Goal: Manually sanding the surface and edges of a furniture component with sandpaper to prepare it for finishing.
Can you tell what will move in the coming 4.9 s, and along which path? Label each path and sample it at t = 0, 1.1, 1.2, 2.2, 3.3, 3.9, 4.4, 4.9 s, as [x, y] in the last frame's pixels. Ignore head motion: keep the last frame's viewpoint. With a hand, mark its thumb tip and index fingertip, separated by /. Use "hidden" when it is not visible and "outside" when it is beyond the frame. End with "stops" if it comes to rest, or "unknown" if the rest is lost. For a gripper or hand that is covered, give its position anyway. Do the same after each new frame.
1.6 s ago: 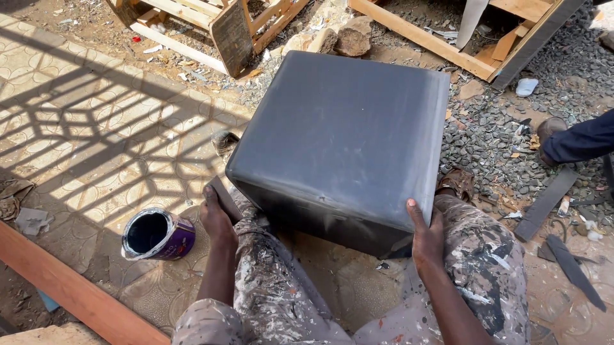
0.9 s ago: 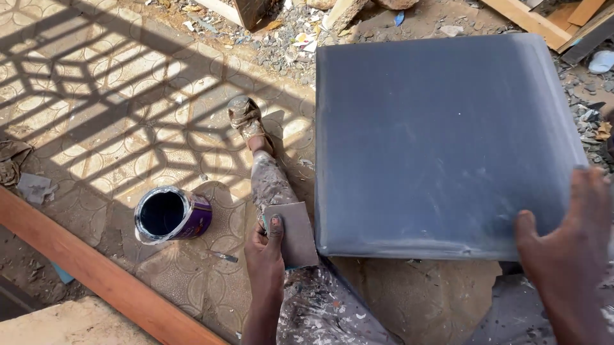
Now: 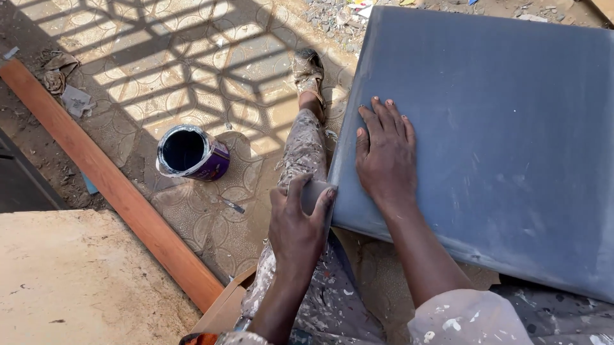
dark grey box-shaped furniture piece: [485, 149] [502, 145] [504, 142] [493, 153] [507, 77] [496, 94] [551, 167] outside
folded piece of sandpaper: [316, 197] [334, 139] [330, 160] [318, 199] outside [344, 52] [329, 108] [346, 189]
left hand: [332, 189]/[310, 175] [351, 135]/[329, 121] [346, 165]/[323, 149] [333, 201]/[307, 180] outside [365, 42]/[339, 39] [349, 111]/[325, 97] [350, 180]/[344, 167]
right hand: [361, 131]/[361, 112] [366, 143]/[366, 117] [366, 142]/[366, 116] [365, 138]/[366, 114] [389, 55]/[402, 32] [384, 46]/[389, 20] [375, 132]/[395, 99] [401, 230]/[424, 192]

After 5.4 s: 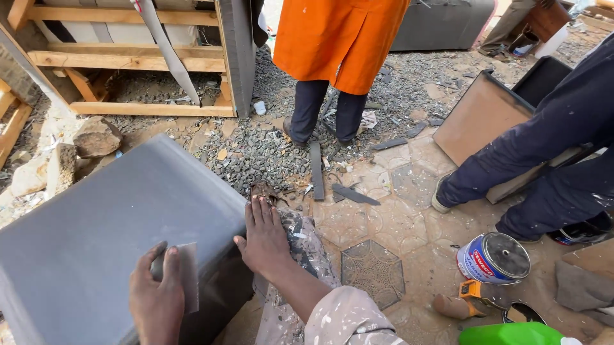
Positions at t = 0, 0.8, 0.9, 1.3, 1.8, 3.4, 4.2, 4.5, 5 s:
dark grey box-shaped furniture piece: [120, 249] [120, 249] [120, 249] [120, 249] [120, 249] [120, 249] [57, 254] stops
folded piece of sandpaper: [182, 275] [206, 235] [213, 235] [233, 238] [159, 262] hidden outside outside outside
left hand: [172, 256]/[163, 250] [211, 229]/[189, 219] [223, 235]/[201, 211] [250, 251]/[213, 223] [185, 267]/[137, 251] [203, 253]/[199, 246] outside outside outside
right hand: [236, 238]/[250, 205] [221, 229]/[216, 223] [227, 227]/[223, 221] [240, 222]/[235, 221] [202, 264]/[204, 231] [177, 273]/[185, 241] [62, 341]/[50, 315] stops

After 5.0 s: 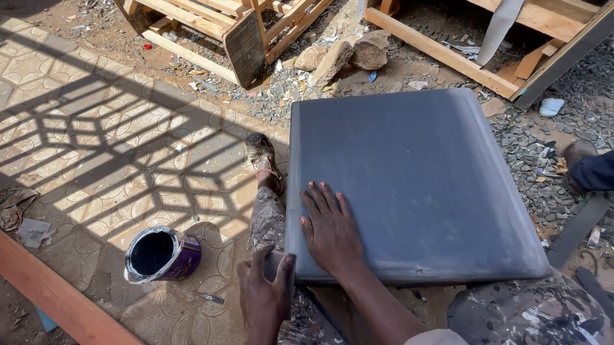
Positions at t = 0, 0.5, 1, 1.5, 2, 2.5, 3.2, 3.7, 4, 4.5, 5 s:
dark grey box-shaped furniture piece: [408, 187] [407, 187] [398, 166] [395, 148] [398, 153] [400, 154] [401, 173] [385, 181] [379, 194] [419, 174] [413, 163]
folded piece of sandpaper: [276, 266] [278, 258] [283, 122] [284, 153] [286, 121] [281, 93] [282, 99] [282, 146] [282, 179] [283, 241] [293, 99]
left hand: [291, 252]/[273, 242] [291, 245]/[273, 236] [294, 118]/[278, 119] [298, 142]/[283, 143] [300, 113]/[285, 114] [295, 88]/[278, 89] [296, 93]/[277, 95] unknown
right hand: [304, 218]/[307, 190] [305, 221]/[310, 191] [307, 186]/[319, 155] [305, 138]/[319, 118] [305, 136]/[317, 117] [308, 134]/[317, 117] [311, 142]/[320, 119] [289, 228]/[295, 190] [300, 254]/[290, 239] [303, 191]/[309, 162] [317, 128]/[321, 112]

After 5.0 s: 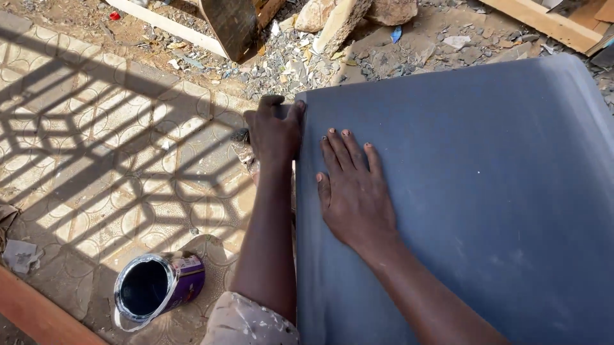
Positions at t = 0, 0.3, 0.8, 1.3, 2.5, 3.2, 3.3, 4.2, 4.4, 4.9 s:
dark grey box-shaped furniture piece: [460, 211] [464, 209] [458, 202] [452, 202] [455, 211] [452, 243] [462, 243] [462, 237] [459, 246] [461, 243]
folded piece of sandpaper: [283, 111] [286, 159] [281, 85] [277, 173] [292, 321] [270, 339] [275, 289] [273, 263] [279, 318] [277, 289]
left hand: [301, 106]/[283, 102] [306, 151]/[287, 144] [299, 78]/[279, 78] [296, 165]/[275, 161] [311, 315]/[287, 287] [292, 332]/[259, 312] [295, 283]/[265, 266] [293, 258]/[266, 246] [295, 314]/[267, 290] [295, 286]/[267, 264]
right hand: [320, 172]/[324, 142] [320, 170]/[322, 139] [319, 166]/[320, 135] [318, 167]/[317, 138] [317, 172]/[317, 139] [317, 323]/[317, 268] [304, 288]/[304, 240] [310, 269]/[297, 233] [306, 281]/[303, 238] [305, 278]/[304, 233]

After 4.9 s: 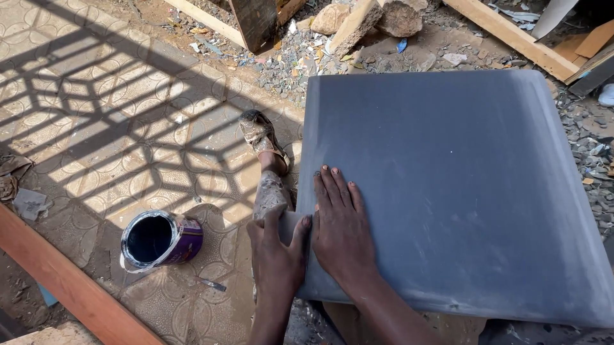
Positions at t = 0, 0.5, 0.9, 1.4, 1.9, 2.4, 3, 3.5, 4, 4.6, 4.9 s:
dark grey box-shaped furniture piece: [446, 192] [436, 172] [444, 190] [446, 176] [447, 198] [434, 238] [455, 220] [454, 196] [434, 165] [416, 202] [440, 224]
folded piece of sandpaper: [291, 226] [300, 70] [280, 267] [302, 73] outside outside [292, 304] [283, 225] [289, 189] [263, 193] [279, 186]
left hand: [306, 223]/[283, 206] [312, 67]/[292, 65] [298, 264]/[278, 243] [314, 68]/[295, 69] outside/[265, 321] [295, 331]/[277, 300] [277, 292]/[266, 270] [264, 211]/[244, 196] [270, 165]/[264, 163] [252, 158]/[245, 161] [269, 154]/[250, 153]
right hand: [318, 212]/[320, 177] [318, 203]/[325, 169] [318, 211]/[324, 175] [323, 201]/[328, 167] [299, 222]/[307, 182] outside/[368, 318] [357, 306]/[381, 268] [350, 209]/[360, 172] outside/[595, 110] outside/[590, 210] outside/[605, 241]

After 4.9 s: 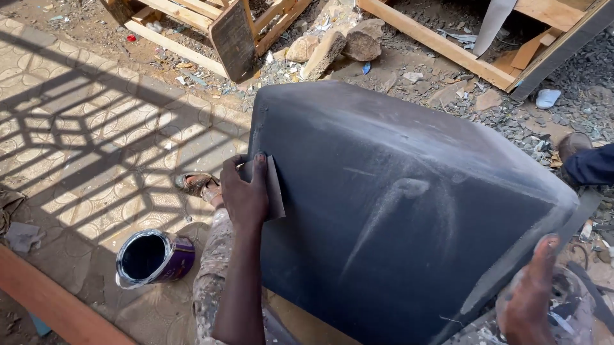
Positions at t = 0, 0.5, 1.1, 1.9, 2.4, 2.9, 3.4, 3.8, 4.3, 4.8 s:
dark grey box-shaped furniture piece: [398, 211] [386, 214] [382, 225] [384, 222] [385, 213] [377, 222] [372, 223] [383, 228] [396, 236] [391, 234]
folded piece of sandpaper: [269, 187] [270, 172] [366, 174] hidden hidden [395, 186] [476, 213] [465, 212] hidden hidden
left hand: [260, 159]/[244, 160] [258, 148]/[235, 142] [385, 210]/[389, 172] [290, 140]/[279, 108] [315, 135]/[296, 102] [430, 221]/[423, 179] [526, 264]/[544, 225] [515, 244]/[526, 206] [393, 177]/[386, 143] [463, 218]/[434, 173]
right hand: [556, 245]/[530, 223] [430, 131]/[426, 128] [418, 138]/[399, 145] [417, 133]/[391, 142] [416, 122]/[389, 138] [439, 124]/[394, 144] outside/[497, 168] outside/[502, 174] outside/[506, 171] outside/[508, 171]

